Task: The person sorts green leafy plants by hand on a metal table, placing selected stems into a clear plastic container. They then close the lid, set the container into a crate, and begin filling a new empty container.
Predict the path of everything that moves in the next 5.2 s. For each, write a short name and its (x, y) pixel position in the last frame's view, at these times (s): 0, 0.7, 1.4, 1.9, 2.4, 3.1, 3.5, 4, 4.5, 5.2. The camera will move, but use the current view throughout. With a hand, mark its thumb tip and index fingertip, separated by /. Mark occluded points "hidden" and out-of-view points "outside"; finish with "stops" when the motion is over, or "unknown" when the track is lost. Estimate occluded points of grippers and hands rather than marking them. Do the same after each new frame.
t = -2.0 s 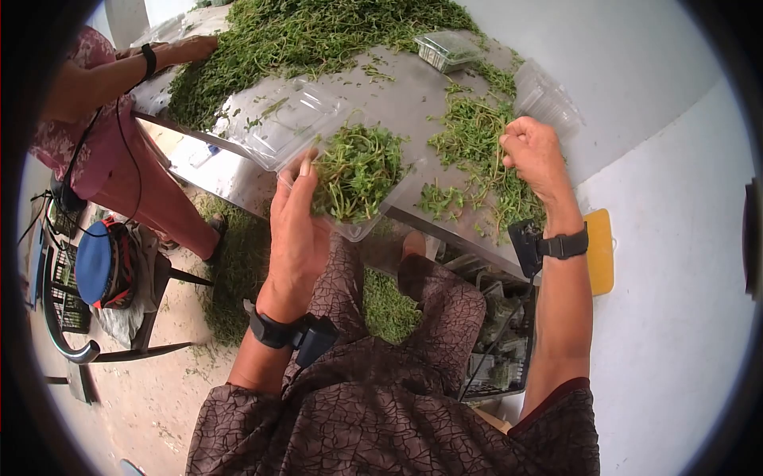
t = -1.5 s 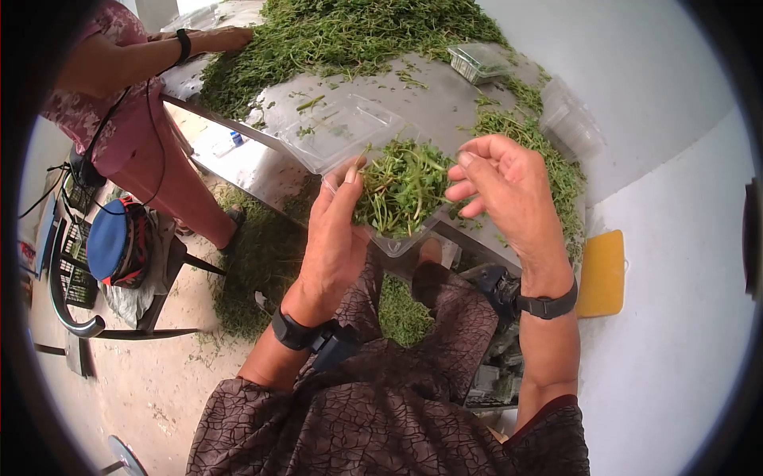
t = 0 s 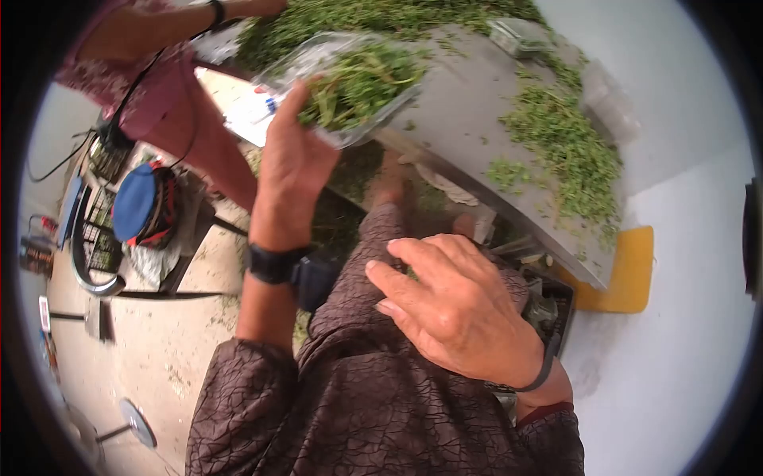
clear plastic clamshell container: (352, 88) (387, 120) (414, 130) (434, 152) (431, 151) (424, 137) (422, 136) (444, 140) (455, 154) (450, 149)
green leafy sprig: hidden hidden hidden hidden hidden hidden (602, 166) (640, 143) (538, 142) (521, 160)
left hand: (301, 80)/(329, 72) (331, 106)/(357, 97) (358, 112)/(382, 103) (385, 122)/(409, 116) (386, 127)/(410, 120) (367, 114)/(391, 106) (371, 117)/(394, 106) (397, 114)/(418, 110) (409, 129)/(429, 123) (400, 124)/(423, 120)
right hand: (396, 306)/(380, 271) (576, 189)/(590, 195) (606, 167)/(610, 176) (541, 149)/(533, 124) (473, 223)/(483, 181) (609, 161)/(614, 157) (593, 167)/(599, 170) (625, 133)/(620, 132) (553, 151)/(550, 135) (540, 179)/(533, 167)

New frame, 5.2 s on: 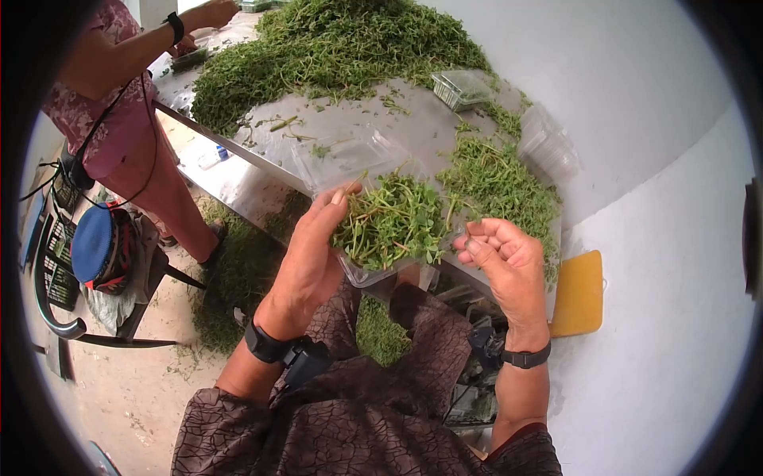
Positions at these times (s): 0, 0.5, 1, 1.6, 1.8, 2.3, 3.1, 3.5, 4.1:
green leafy sprig: (453, 223) (433, 217) hidden hidden hidden hidden hidden hidden hidden
left hand: (339, 196)/(362, 188) (357, 201)/(377, 192) (340, 187)/(364, 179) (341, 195)/(361, 185) (330, 188)/(353, 180) (337, 197)/(358, 186) (328, 193)/(349, 182) (334, 196)/(356, 185) (328, 195)/(355, 184)
right hand: (471, 240)/(465, 227) (456, 234)/(455, 225) (436, 267)/(437, 242) (451, 254)/(450, 226) (458, 258)/(467, 222) (445, 259)/(461, 224) (467, 246)/(479, 207) (426, 263)/(440, 227) (414, 266)/(428, 223)

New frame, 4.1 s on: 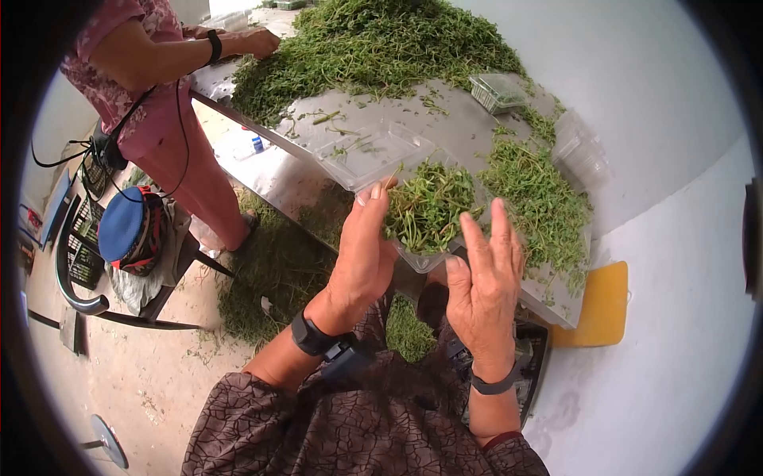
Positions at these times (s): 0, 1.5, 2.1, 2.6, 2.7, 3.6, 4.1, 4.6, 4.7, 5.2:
clear plastic clamshell container: (422, 205) (426, 219) (412, 253) (403, 277) (401, 284) (369, 309) (363, 323) (360, 328) (362, 326) (372, 333)
left hand: (373, 186)/(399, 178) (353, 228)/(374, 180) (393, 206)/(390, 201) (377, 226)/(391, 219) (368, 239)/(381, 233) (185, 218)/(226, 214) (82, 280)/(86, 253) (122, 256)/(135, 241) (176, 244)/(198, 241) (344, 286)/(343, 287)
right hand: (453, 259)/(468, 218) (471, 239)/(472, 216) (457, 246)/(445, 227) (468, 257)/(443, 253) (469, 274)/(448, 266) (411, 283)/(407, 288) (400, 302)/(398, 308) (400, 306)/(397, 312) (403, 305)/(399, 310) (420, 307)/(414, 309)

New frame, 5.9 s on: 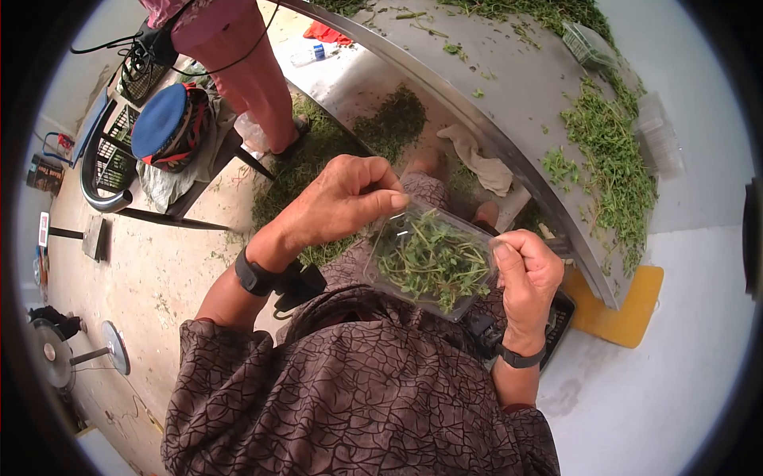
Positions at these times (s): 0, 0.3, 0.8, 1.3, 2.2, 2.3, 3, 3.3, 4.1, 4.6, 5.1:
clear plastic clamshell container: (432, 258) (428, 257) (524, 194) (564, 147) (563, 146) (560, 146) (533, 187) (516, 200) (432, 255) (415, 284) (416, 283)
left hand: (410, 200)/(390, 205) (408, 197)/(391, 205) (125, 94)/(141, 78) (92, 190)/(85, 175) (117, 177)/(116, 166) (130, 157)/(133, 144) (475, 99)/(486, 107) (492, 142)/(490, 132) (424, 209)/(436, 205) (401, 248)/(406, 245) (407, 246)/(408, 241)
right hand: (498, 244)/(496, 246) (495, 243)/(493, 247) (589, 210)/(579, 208) (613, 187)/(606, 184) (612, 186)/(601, 186) (610, 185)/(598, 185) (601, 223)/(596, 211) (579, 242)/(580, 230) (489, 247)/(483, 244) (458, 269)/(455, 265) (460, 266)/(457, 266)

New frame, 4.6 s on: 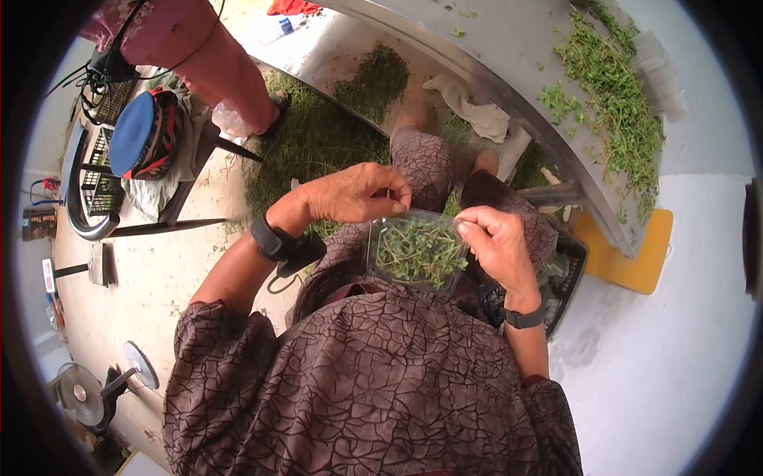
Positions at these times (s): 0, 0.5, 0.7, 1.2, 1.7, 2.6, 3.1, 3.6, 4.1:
left hand: (396, 213)/(402, 209) (402, 210)/(403, 204) (402, 208)/(405, 201) (405, 213)/(404, 209) (408, 215)/(411, 210) (413, 216)/(412, 214) (418, 213)/(423, 211) (422, 212)/(425, 212) (426, 212)/(429, 212)

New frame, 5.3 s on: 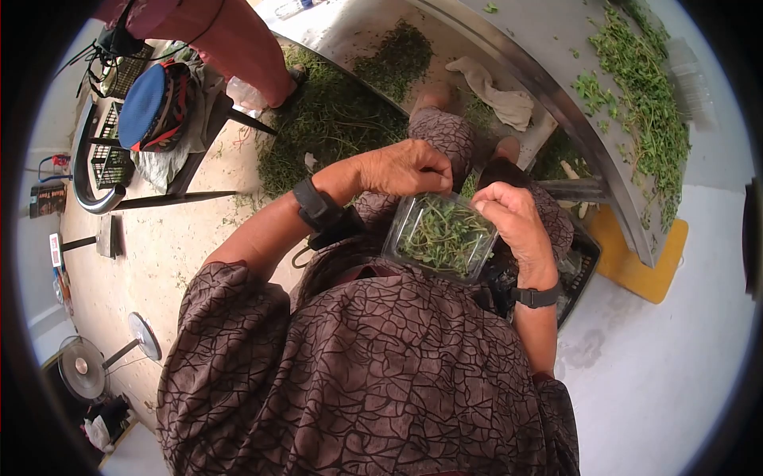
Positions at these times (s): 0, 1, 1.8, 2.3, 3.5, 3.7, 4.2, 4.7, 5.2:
clear plastic clamshell container: (442, 236) (461, 221) (537, 230) (523, 227) (546, 257) (601, 296) (583, 319) (584, 284) (584, 284)
left hand: (445, 186)/(441, 192) (442, 174)/(439, 184) (485, 174)/(468, 188) (468, 177)/(475, 180) (473, 171)/(473, 177) (477, 172)/(475, 179) (476, 175)/(477, 181) (486, 169)/(481, 177) outside
right hand: (479, 204)/(477, 207) (490, 203)/(486, 203) (529, 227)/(511, 207) (525, 219)/(504, 201) (553, 241)/(535, 231) (588, 282)/(575, 268) (560, 324)/(552, 313) (550, 299)/(540, 295) (627, 291)/(625, 283)

